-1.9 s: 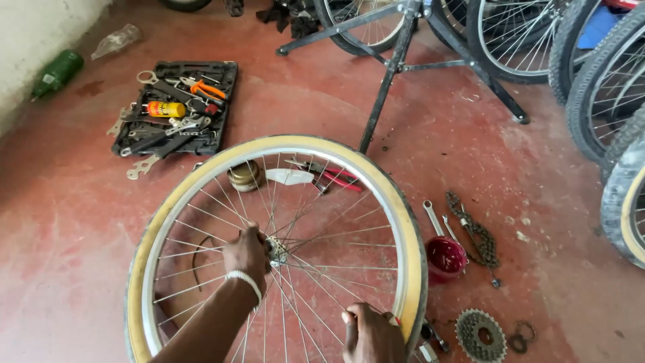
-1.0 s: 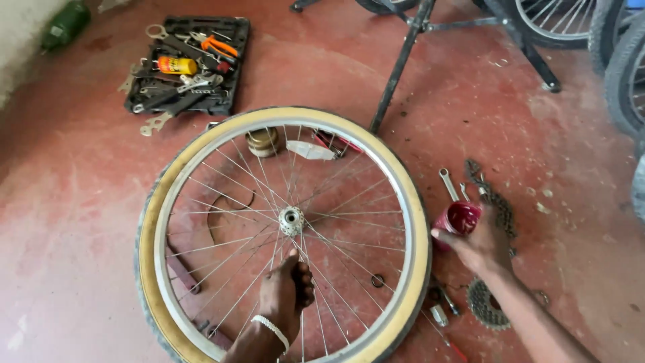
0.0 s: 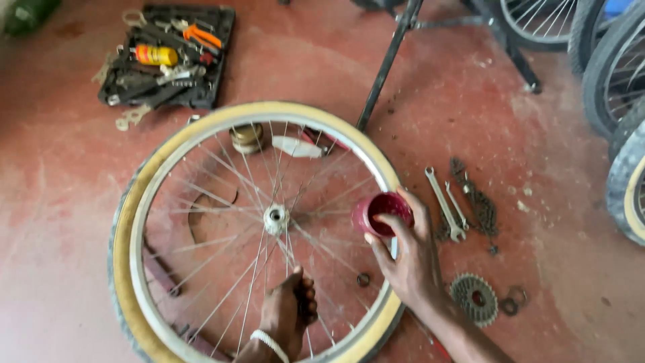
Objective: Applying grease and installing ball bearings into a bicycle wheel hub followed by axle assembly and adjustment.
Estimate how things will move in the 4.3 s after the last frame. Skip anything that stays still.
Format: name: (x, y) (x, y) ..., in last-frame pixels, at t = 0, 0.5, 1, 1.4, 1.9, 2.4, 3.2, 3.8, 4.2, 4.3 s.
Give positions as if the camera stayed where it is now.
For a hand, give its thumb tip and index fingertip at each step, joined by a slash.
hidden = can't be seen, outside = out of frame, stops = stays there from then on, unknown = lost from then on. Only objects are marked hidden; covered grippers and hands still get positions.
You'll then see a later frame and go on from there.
handful of small steel ball bearings: hidden (290, 283) (263, 268) (267, 277) (269, 276) (267, 276) (268, 276) (270, 276) (266, 278) (262, 276)
left hand: (296, 266)/(306, 281) (281, 255)/(291, 267) (253, 239)/(261, 253) (257, 247)/(267, 260) (260, 246)/(271, 261) (259, 245)/(269, 260) (260, 246)/(270, 262) (261, 247)/(274, 263) (256, 247)/(270, 263) (253, 247)/(266, 261)
right hand: (365, 235)/(378, 216) (376, 214)/(385, 208) (362, 205)/(386, 186) (293, 223)/(284, 215) (281, 233)/(276, 217) (298, 226)/(289, 214) (299, 224)/(289, 215) (313, 226)/(289, 210) (288, 233)/(286, 224) (278, 234)/(280, 224)

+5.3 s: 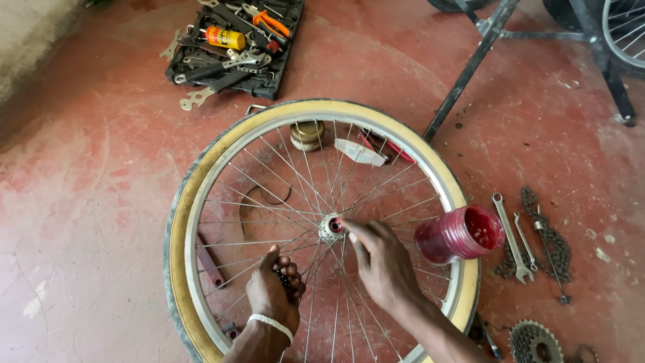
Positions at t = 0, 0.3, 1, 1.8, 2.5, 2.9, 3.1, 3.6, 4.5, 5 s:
handful of small steel ball bearings: (284, 279) (284, 282) (280, 285) (304, 277) (326, 270) (390, 257) (393, 265) (374, 261) (356, 260) (282, 241)
left hand: (271, 248)/(278, 263) (270, 248)/(280, 265) (266, 256)/(277, 273) (272, 258)/(283, 276) (311, 240)/(330, 249) (372, 225)/(405, 225) (372, 231)/(412, 232) (345, 228)/(393, 229) (332, 226)/(374, 227) (268, 214)/(292, 218)
right hand: (358, 242)/(344, 218) (367, 250)/(343, 219) (384, 258)/(377, 250) (392, 220)/(341, 229) (393, 259)/(382, 242) (448, 247)/(476, 225) (443, 245)/(470, 222) (443, 234)/(448, 213) (388, 261)/(381, 245) (364, 245)/(359, 228)

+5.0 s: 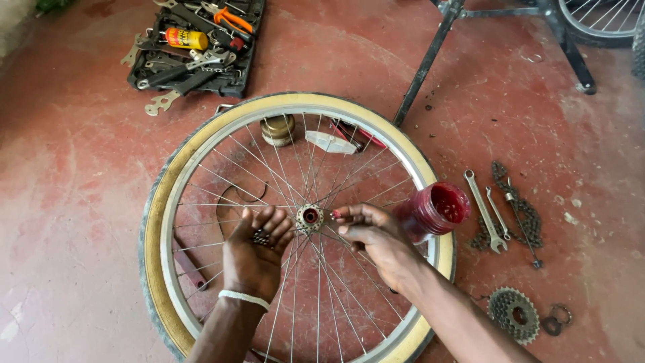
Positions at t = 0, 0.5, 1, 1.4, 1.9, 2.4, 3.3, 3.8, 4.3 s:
handful of small steel ball bearings: (262, 237) (258, 253) (266, 255) (270, 249) (280, 243) (360, 235) (320, 243) (304, 242) (316, 245)
left hand: (246, 212)/(270, 213) (246, 228)/(265, 228) (253, 229)/(272, 228) (260, 225)/(278, 224) (264, 219)/(287, 216) (341, 205)/(378, 205) (309, 224)/(329, 216) (276, 206)/(306, 206) (290, 201)/(343, 190)
right hand: (342, 233)/(336, 217) (326, 229)/(317, 223) (329, 232)/(313, 223) (330, 238)/(313, 219) (334, 236)/(324, 222) (421, 208)/(439, 198) (403, 207)/(420, 192) (363, 228)/(374, 213) (335, 254)/(323, 233)

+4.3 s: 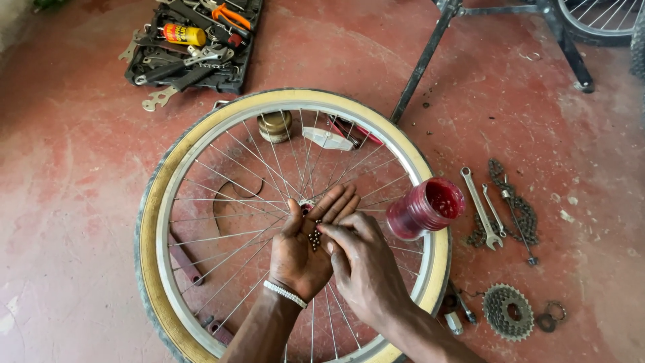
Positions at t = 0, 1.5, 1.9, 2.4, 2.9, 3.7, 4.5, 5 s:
handful of small steel ball bearings: (314, 239) (306, 245) (304, 252) (267, 241) (256, 249) stops
left hand: (289, 196)/(342, 185) (279, 209)/(327, 201) (277, 212)/(325, 205) (236, 205)/(280, 190) (228, 212)/(267, 200) (231, 217)/(267, 202) stops
right hand: (334, 249)/(322, 228) (309, 255)/(315, 248) (326, 228)/(316, 237) (344, 207)/(329, 224) (327, 190)/(321, 215) (311, 201)/(326, 220) (324, 198)/(327, 205) (316, 213)/(322, 207)

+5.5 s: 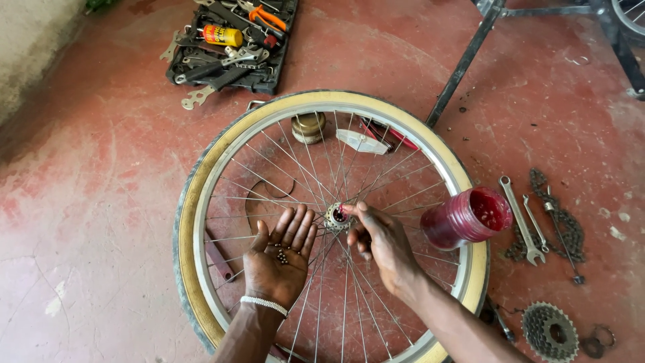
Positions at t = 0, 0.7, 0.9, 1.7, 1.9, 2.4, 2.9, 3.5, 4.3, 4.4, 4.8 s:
handful of small steel ball bearings: (282, 255) (282, 257) (282, 257) (283, 257) (286, 259) (286, 253) (293, 250) (305, 242) (393, 212) (401, 212) (391, 228)
left hand: (260, 222)/(290, 208) (260, 223)/(291, 210) (260, 223)/(291, 209) (261, 223)/(291, 211) (264, 223)/(292, 211) (264, 218)/(295, 206) (281, 213)/(303, 203) (312, 232)/(331, 192) (375, 168)/(415, 155) (378, 166)/(419, 156) (354, 185)/(404, 171)
right hand: (361, 208)/(344, 207) (333, 234)/(340, 212) (317, 241)/(338, 209) (362, 233)/(345, 213) (360, 235)/(348, 220) (355, 236)/(345, 209) (345, 238)/(338, 220) (356, 239)/(356, 209) (452, 217)/(470, 205) (447, 220)/(469, 205) (434, 210)/(454, 198)

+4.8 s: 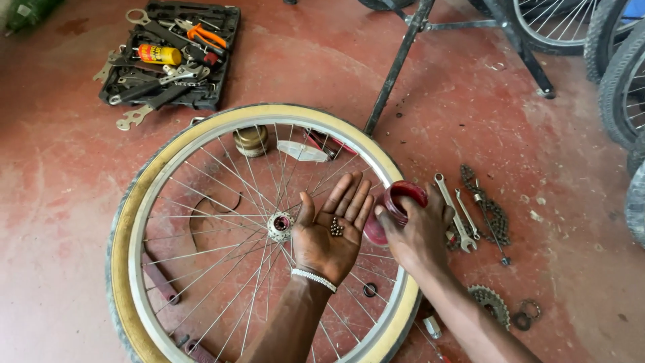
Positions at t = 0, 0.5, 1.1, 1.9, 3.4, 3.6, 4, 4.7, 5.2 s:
handful of small steel ball bearings: (336, 228) (321, 225) (307, 226) (229, 245) (233, 249) (234, 250) (233, 249) (234, 250) (239, 250)
left hand: (298, 190)/(345, 174) (270, 192)/(329, 168) (257, 193)/(316, 171) (178, 214)/(229, 191) (192, 218)/(240, 201) (192, 217)/(241, 200) (193, 216)/(240, 200) (193, 217)/(239, 201) (197, 218)/(247, 201)
right hand: (379, 210)/(397, 198) (380, 213)/(405, 197) (332, 241)/(315, 224) (307, 232)/(298, 219) (295, 256)/(283, 224) (292, 255)/(293, 222) (280, 257)/(293, 222) (296, 251)/(289, 230) (272, 264)/(291, 219)

